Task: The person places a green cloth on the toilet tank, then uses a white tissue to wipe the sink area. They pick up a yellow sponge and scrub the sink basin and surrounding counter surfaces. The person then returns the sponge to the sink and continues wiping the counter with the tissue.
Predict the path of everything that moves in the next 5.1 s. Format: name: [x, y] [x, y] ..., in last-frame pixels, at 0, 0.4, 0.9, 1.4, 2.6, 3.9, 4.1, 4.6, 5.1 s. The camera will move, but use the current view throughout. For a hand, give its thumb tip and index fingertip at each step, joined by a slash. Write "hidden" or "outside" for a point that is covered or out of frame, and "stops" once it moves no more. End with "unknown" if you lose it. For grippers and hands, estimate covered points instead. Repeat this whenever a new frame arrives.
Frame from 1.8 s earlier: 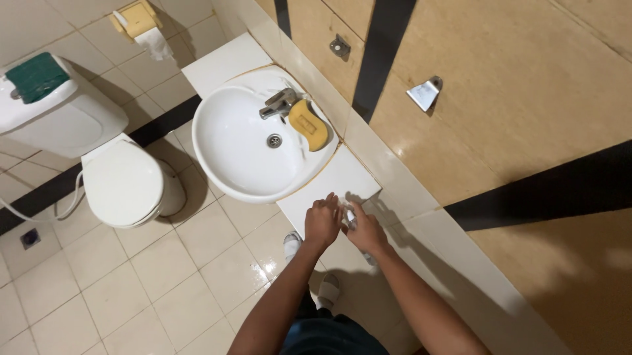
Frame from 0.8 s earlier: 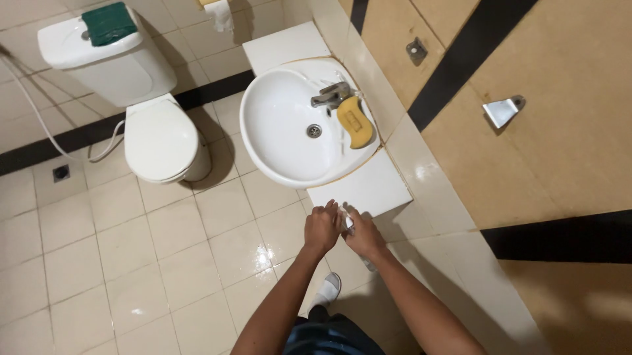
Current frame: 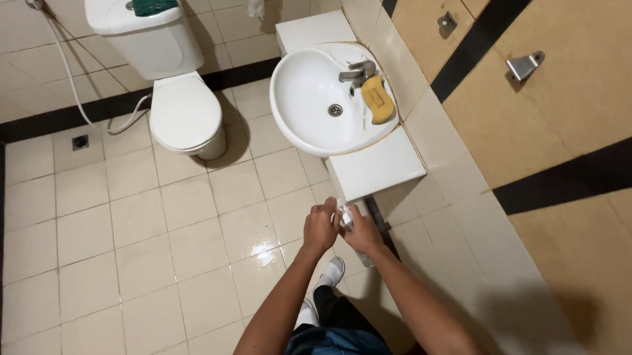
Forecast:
clear spray bottle with white nozzle: [349, 223] [349, 225] [354, 213] [359, 209] [374, 209] [408, 198] [410, 193] [401, 193] [378, 201]
left hand: [339, 213]/[335, 199] [338, 217]/[332, 203] [341, 208]/[333, 195] [346, 202]/[338, 191] [363, 202]/[357, 191] [400, 187]/[395, 179] [400, 185]/[395, 173] [392, 185]/[386, 174] [368, 193]/[361, 185]
right hand: [338, 226]/[346, 207] [343, 227]/[347, 212] [346, 219]/[347, 194] [350, 220]/[350, 197] [368, 217]/[370, 192] [404, 204]/[405, 190] [405, 200]/[409, 178] [396, 201]/[398, 184] [375, 208]/[375, 194]

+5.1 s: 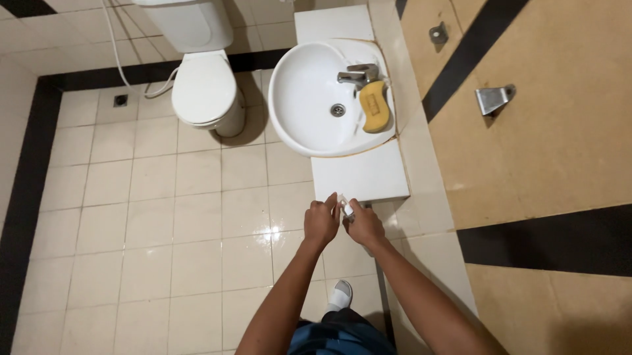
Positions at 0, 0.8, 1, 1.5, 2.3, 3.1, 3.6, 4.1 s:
clear spray bottle with white nozzle: [350, 214] [322, 217] [331, 214] [364, 213] [370, 209] [304, 152] [297, 143] [300, 123]
left hand: [339, 205]/[335, 194] [312, 212]/[306, 197] [321, 210]/[314, 192] [357, 213]/[351, 190] [359, 208]/[356, 185] [291, 146]/[290, 128] [285, 137]/[285, 118] [289, 115]/[290, 96]
right hand: [346, 221]/[350, 206] [317, 221]/[321, 202] [325, 218]/[331, 196] [359, 220]/[368, 198] [364, 215]/[373, 199] [300, 158]/[310, 134] [291, 147]/[306, 127] [297, 130]/[310, 111]

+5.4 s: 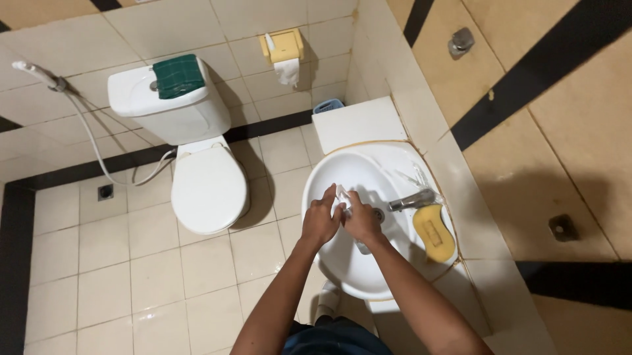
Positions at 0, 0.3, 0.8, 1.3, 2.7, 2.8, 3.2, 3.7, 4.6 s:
clear spray bottle with white nozzle: [350, 211] [338, 209] [325, 211] [329, 221] [365, 246] [365, 250] [364, 279] [352, 304] [305, 267]
left hand: [342, 206]/[332, 184] [330, 206]/[320, 184] [315, 201]/[307, 191] [317, 209]/[311, 202] [360, 233]/[359, 221] [360, 237]/[359, 224] [358, 269]/[363, 253] [345, 294]/[351, 276] [295, 257]/[294, 241]
right hand: [341, 212]/[347, 195] [331, 212]/[336, 194] [316, 218]/[323, 193] [320, 225]/[326, 211] [361, 250]/[370, 231] [359, 253]/[369, 239] [358, 284]/[376, 266] [346, 304]/[365, 289] [297, 271]/[307, 252]

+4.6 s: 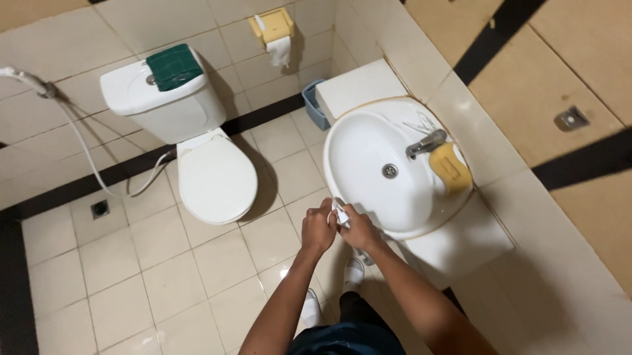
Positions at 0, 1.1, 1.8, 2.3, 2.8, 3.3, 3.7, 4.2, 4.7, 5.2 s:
clear spray bottle with white nozzle: [345, 221] [338, 177] [358, 169] [375, 170] [393, 176] [394, 176] [369, 176] [347, 180] [344, 184] [359, 191]
left hand: [335, 213]/[330, 199] [325, 173]/[318, 162] [348, 164]/[339, 151] [367, 166]/[357, 151] [387, 170]/[380, 153] [386, 171]/[378, 154] [361, 175]/[351, 159] [336, 180]/[325, 165] [334, 183]/[323, 169] [349, 190]/[339, 176]
right hand: [338, 227]/[342, 209] [332, 185]/[331, 166] [348, 173]/[352, 159] [369, 174]/[372, 163] [384, 181]/[389, 165] [384, 181]/[389, 161] [362, 180]/[365, 169] [337, 183]/[338, 168] [335, 187]/[337, 175] [353, 196]/[355, 182]

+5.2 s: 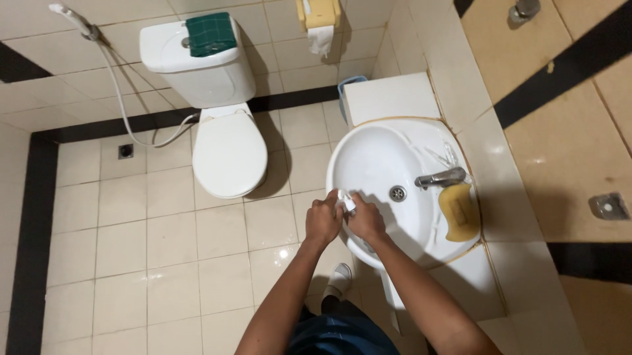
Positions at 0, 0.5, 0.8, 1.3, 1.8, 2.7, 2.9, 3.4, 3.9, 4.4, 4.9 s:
clear spray bottle with white nozzle: [352, 210] [344, 230] [336, 244] [335, 267] [370, 288] [429, 295] [434, 292] [433, 285] [421, 281] [390, 272] [348, 256]
left hand: [341, 207]/[335, 190] [338, 216]/[331, 204] [330, 231]/[325, 221] [331, 256]/[327, 246] [368, 275]/[363, 261] [428, 285]/[423, 270] [430, 283]/[424, 267] [431, 277]/[423, 262] [416, 274]/[408, 259] [384, 261]/[377, 246] [343, 245]/[338, 233]
right hand: [345, 213]/[351, 200] [336, 238]/[345, 207] [331, 245]/[337, 230] [328, 263]/[337, 251] [360, 287]/[373, 272] [421, 296]/[430, 272] [425, 293]/[433, 270] [423, 282]/[433, 271] [408, 282]/[418, 263] [379, 272]/[390, 252] [340, 257]/[349, 241]

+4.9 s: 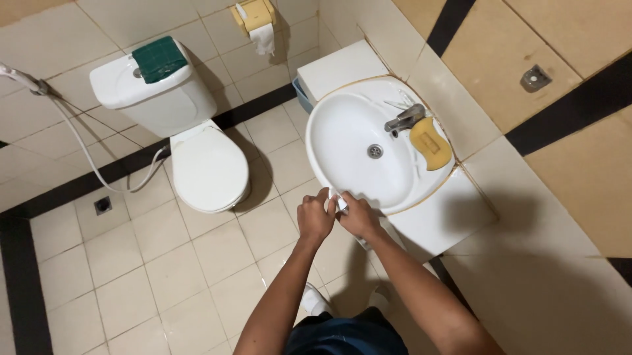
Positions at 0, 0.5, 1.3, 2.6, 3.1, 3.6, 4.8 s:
clear spray bottle with white nozzle: [344, 209] [329, 199] [356, 161] [284, 131] [182, 105] [125, 90] [73, 54]
left hand: [335, 198]/[328, 191] [320, 189]/[314, 180] [346, 151]/[338, 142] [273, 125]/[264, 116] [160, 96]/[159, 87] [118, 92]/[113, 80] [69, 57]/[63, 51]
right hand: [337, 214]/[341, 198] [326, 204]/[329, 187] [349, 165]/[353, 152] [283, 142]/[282, 121] [191, 121]/[182, 92] [130, 89]/[118, 79] [73, 47]/[64, 44]

